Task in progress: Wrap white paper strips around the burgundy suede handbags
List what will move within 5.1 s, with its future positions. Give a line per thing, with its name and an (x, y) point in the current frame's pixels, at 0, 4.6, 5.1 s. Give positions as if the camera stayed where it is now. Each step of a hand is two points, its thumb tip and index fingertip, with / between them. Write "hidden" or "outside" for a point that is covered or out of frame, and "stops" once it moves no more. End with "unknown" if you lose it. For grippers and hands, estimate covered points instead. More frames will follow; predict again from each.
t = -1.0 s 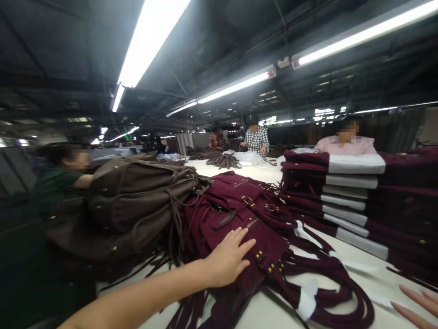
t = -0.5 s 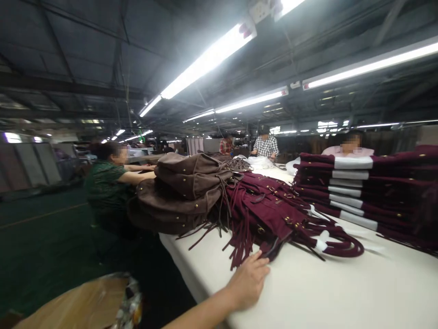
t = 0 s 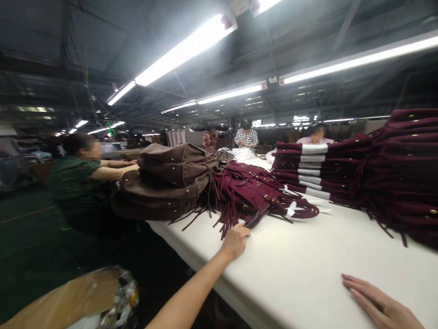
burgundy suede handbag: (252, 195) (290, 251) (299, 252)
left hand: (245, 236)/(253, 238) (253, 218)/(244, 212) unknown

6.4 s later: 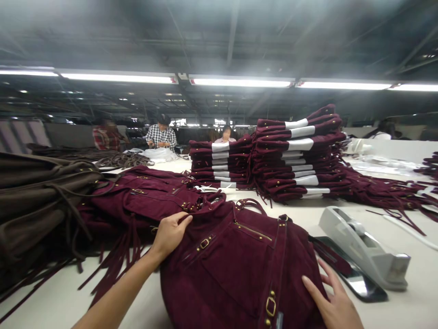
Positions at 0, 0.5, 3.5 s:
burgundy suede handbag: (240, 270) (230, 255) (187, 255)
left hand: (191, 217)/(192, 219) (146, 259)/(141, 253) (142, 261)/(168, 247)
right hand: (308, 273)/(318, 260) (289, 226)/(288, 220) (245, 289)/(242, 279)

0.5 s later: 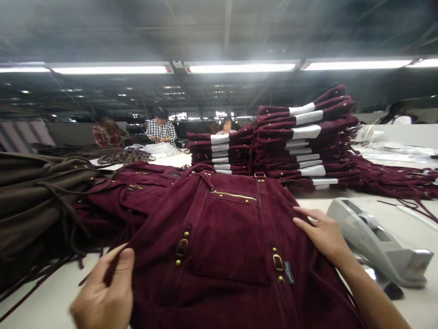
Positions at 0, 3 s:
burgundy suede handbag: (229, 251) (182, 252)
left hand: (140, 257)/(137, 250) (132, 261)/(162, 244)
right hand: (294, 220)/(292, 213) (245, 287)/(243, 275)

